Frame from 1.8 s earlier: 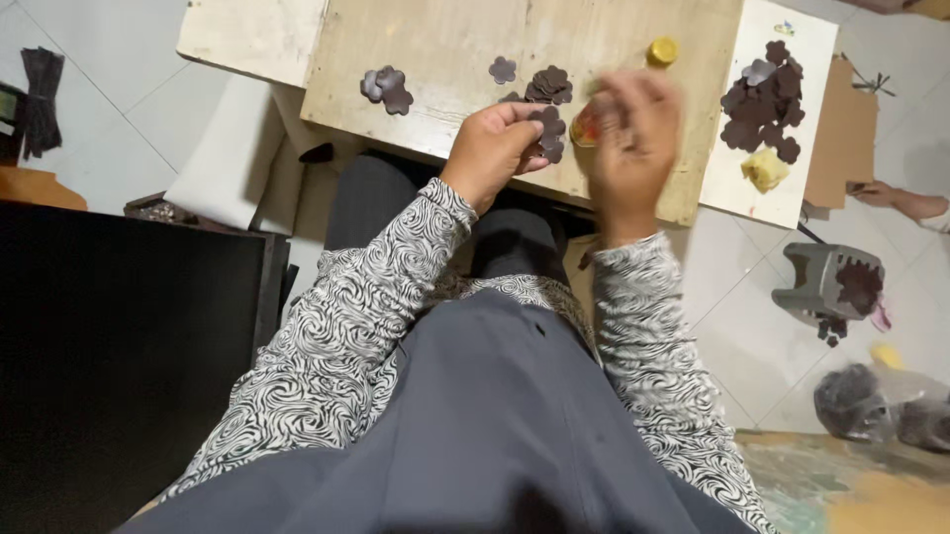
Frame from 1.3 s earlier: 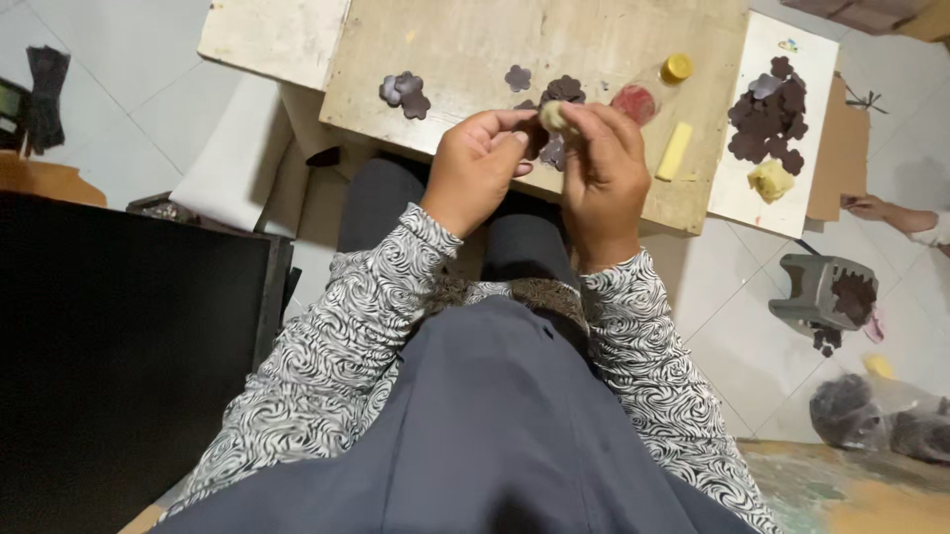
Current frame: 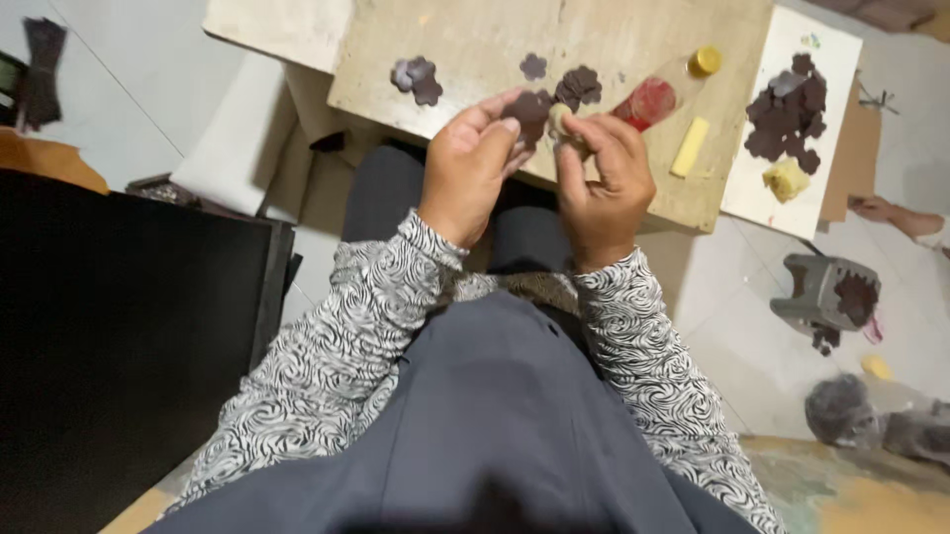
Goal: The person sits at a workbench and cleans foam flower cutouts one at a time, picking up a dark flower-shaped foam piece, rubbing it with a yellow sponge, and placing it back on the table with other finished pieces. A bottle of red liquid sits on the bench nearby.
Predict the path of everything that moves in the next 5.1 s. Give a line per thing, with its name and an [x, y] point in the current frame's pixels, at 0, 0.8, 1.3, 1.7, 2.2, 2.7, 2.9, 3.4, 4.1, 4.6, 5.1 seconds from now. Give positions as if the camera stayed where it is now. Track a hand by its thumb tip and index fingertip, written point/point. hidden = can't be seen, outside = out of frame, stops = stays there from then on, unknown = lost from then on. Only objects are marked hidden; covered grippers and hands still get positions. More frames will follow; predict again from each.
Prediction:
yellow sponge strip, stained: [561, 123] [621, 121] [630, 129] [582, 140] [590, 137] [586, 127] [580, 144] [584, 140] [585, 164] [596, 145] [533, 152]
dark foam flower cutout: [527, 116] [596, 121] [589, 123] [566, 140] [552, 126] [556, 139] [547, 146] [546, 140] [547, 155] [537, 140] [541, 129]
left hand: [510, 127]/[522, 97] [586, 136]/[601, 106] [581, 130]/[595, 98] [551, 142]/[567, 113] [532, 134]/[548, 109] [546, 139]/[566, 117] [537, 146]/[543, 112] [549, 151]/[563, 137] [539, 164]/[560, 145] [520, 155]/[544, 140] [529, 135]/[557, 127]
right hand: [556, 146]/[559, 122] [623, 129]/[616, 107] [631, 131]/[628, 112] [587, 151]/[586, 127] [583, 155]/[586, 130] [594, 138]/[591, 119] [592, 155]/[589, 134] [588, 143]/[587, 125] [570, 155]/[565, 126] [591, 151]/[593, 120] [545, 177]/[546, 151]

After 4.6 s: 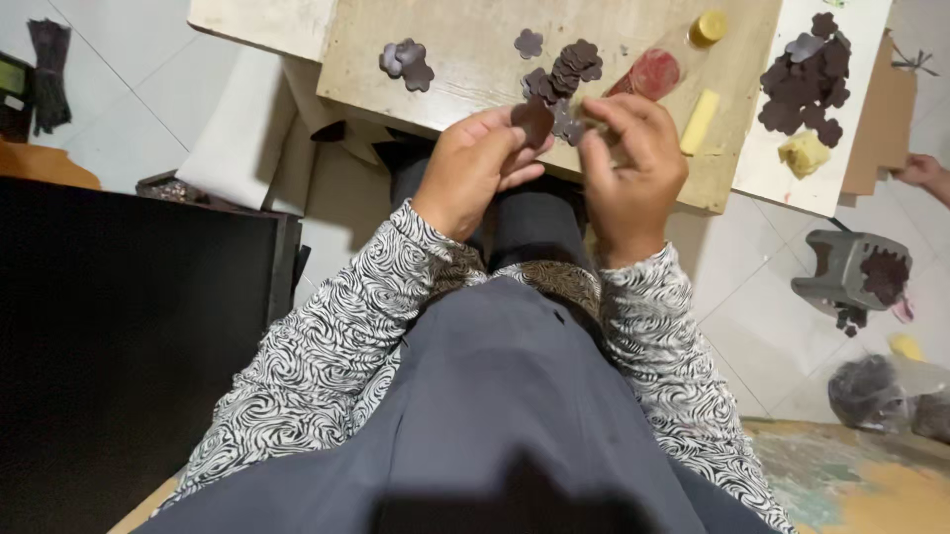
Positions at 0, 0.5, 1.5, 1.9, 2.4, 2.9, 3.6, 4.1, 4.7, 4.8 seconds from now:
yellow sponge strip, stained: [594, 125] [527, 135] [513, 135] [507, 135] [563, 119] [530, 116] [562, 110] [533, 122] [532, 134] [512, 130]
dark foam flower cutout: [533, 122] [534, 110] [531, 121] [525, 114] [527, 113] [515, 117] [525, 132] [519, 129] [509, 110] [516, 109]
left hand: [516, 138]/[541, 121] [522, 117]/[551, 107] [491, 119]/[513, 125] [493, 108]/[518, 111] [511, 117]/[534, 111] [518, 134]/[527, 88] [512, 147]/[529, 127] [511, 141]/[532, 125] [495, 117]/[515, 116] [500, 113]/[519, 113]
right hand: [589, 131]/[589, 98] [540, 161]/[539, 133] [510, 173]/[509, 153] [519, 165]/[517, 137] [571, 130]/[575, 100] [537, 151]/[536, 125] [572, 137]/[570, 106] [548, 154]/[544, 125] [546, 152]/[542, 124] [523, 164]/[524, 139]

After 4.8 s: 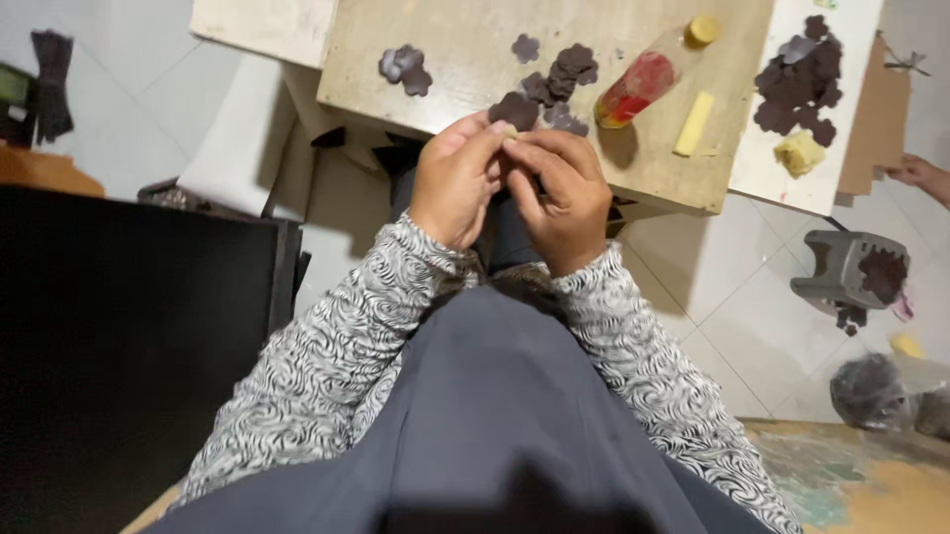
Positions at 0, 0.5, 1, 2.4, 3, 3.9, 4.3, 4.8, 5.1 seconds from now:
yellow sponge strip, stained: [511, 133] [557, 115] [541, 135] [548, 122] [494, 129] [514, 120] [492, 132] [488, 147] [527, 128]
dark foam flower cutout: [514, 113] [515, 126] [521, 133] [504, 135] [503, 135] [501, 136] [497, 118] [499, 124] [501, 134]
left hand: [498, 117]/[517, 116] [503, 130]/[516, 115] [525, 144]/[540, 115] [486, 144]/[510, 138] [494, 154]/[521, 142] [482, 125]/[512, 124] [461, 123]/[487, 119] [479, 125]/[502, 112] [496, 152]/[506, 119]
right hand: [521, 166]/[522, 142] [571, 133]/[567, 109] [559, 133]/[553, 116] [557, 139]/[550, 116] [509, 159]/[504, 132] [528, 154]/[525, 126] [501, 169]/[500, 144] [501, 182]/[497, 161] [541, 140]/[535, 118]

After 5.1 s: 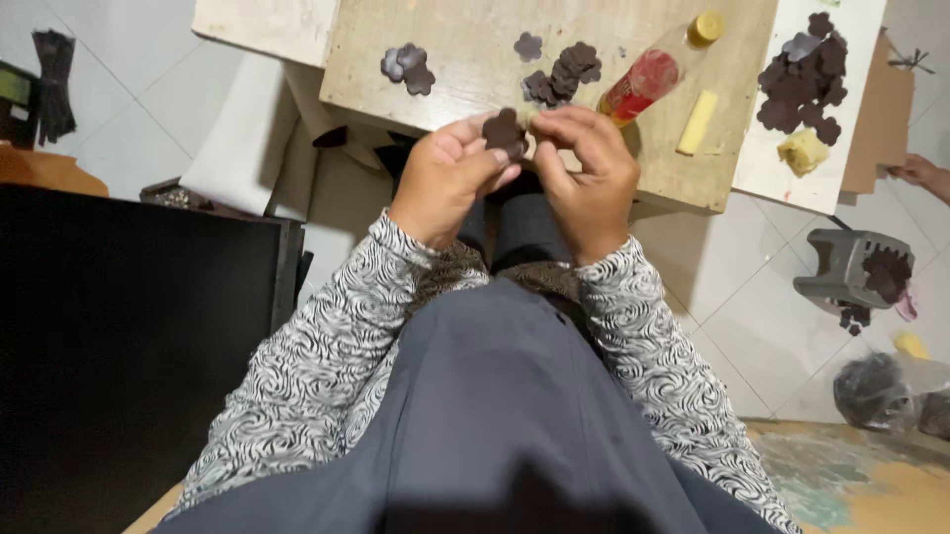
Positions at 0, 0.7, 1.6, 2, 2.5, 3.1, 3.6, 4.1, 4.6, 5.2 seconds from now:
yellow sponge strip, stained: [531, 128] [530, 152] [544, 209] [628, 153] [699, 38] [702, 45] [707, 35] [749, 5] [747, 17] [746, 21]
dark foam flower cutout: [505, 133] [502, 143] [411, 81] stops
left hand: [500, 151]/[510, 118] [490, 146]/[497, 135] [492, 151]/[483, 109] [539, 94]/[501, 49] [537, 103]/[521, 74] [542, 104]/[530, 79] stops
right hand: [545, 139]/[539, 117] [541, 165]/[538, 147] [554, 198]/[550, 184] [653, 154]/[641, 138] [709, 40]/[715, 22] [697, 55]/[712, 18] [694, 45]/[720, 5] [742, 28]/outside [754, 27]/outside [757, 31]/outside

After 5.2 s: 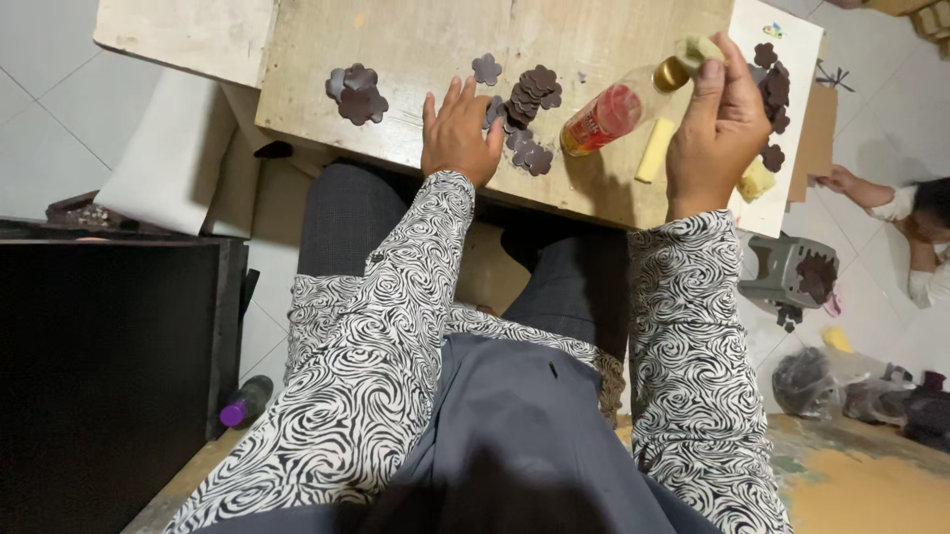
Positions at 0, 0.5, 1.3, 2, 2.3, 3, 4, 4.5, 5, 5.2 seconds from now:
yellow sponge strip, stained: [701, 53] [653, 33] [706, 59] [693, 59] [706, 73] [704, 65] [689, 79] [682, 90] stops
right hand: [712, 64]/[720, 34] [681, 83]/[684, 52] [726, 51]/[738, 23] [686, 70]/[705, 50] [707, 95]/[717, 51] [715, 80]/[715, 43] [707, 91]/[698, 63] [703, 105]/[695, 68] [671, 94]/[690, 53] [675, 97]/[699, 58]

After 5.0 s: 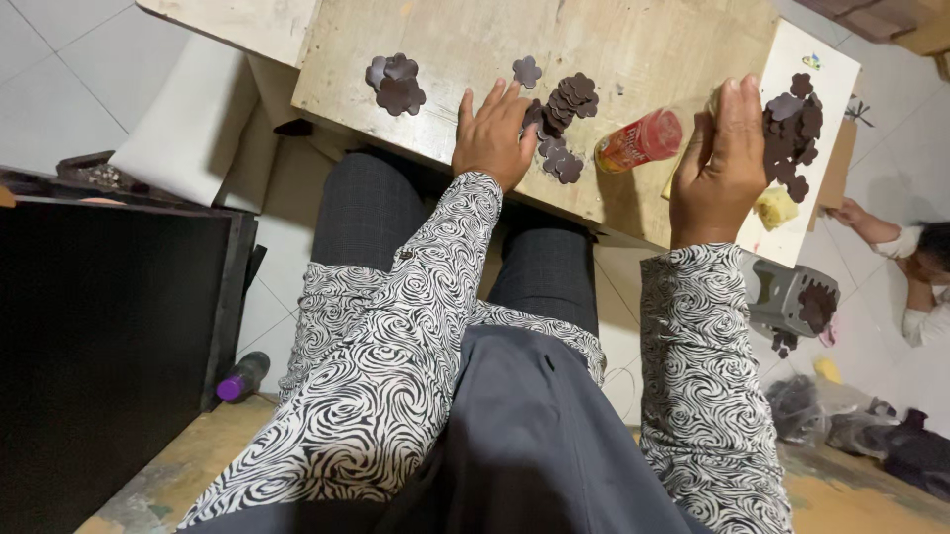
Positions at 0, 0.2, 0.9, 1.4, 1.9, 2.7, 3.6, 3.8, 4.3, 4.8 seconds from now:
yellow sponge strip, stained: [714, 107] [720, 110] [685, 193] [658, 181] [773, 185] [712, 145] [650, 160] [593, 172] [596, 145] [574, 157]
plastic bottle with red label and yellow cap: [661, 132] [662, 133] [704, 140] [745, 161] [689, 162] [700, 161] [756, 181] stops
dark foam flower cutout: [531, 116] [531, 116] [531, 116] [531, 116] [531, 116] [532, 116] [607, 157] [598, 185] [606, 193] hidden
left hand: [536, 121]/[532, 95] [535, 121]/[530, 94] [526, 123]/[518, 95] [518, 122]/[509, 94] [506, 122]/[500, 95] [511, 117]/[505, 92] [559, 147]/[571, 120] [562, 154]/[590, 137] [556, 164]/[585, 138] [555, 170]/[587, 147]
right hand: [706, 116]/[731, 77] [709, 118]/[739, 83] [721, 167]/[701, 160] [681, 167]/[675, 154] [760, 187]/[784, 172] [709, 161]/[727, 130] [643, 175]/[664, 142] [585, 177]/[602, 138] [601, 168]/[615, 151] [590, 174]/[603, 150]

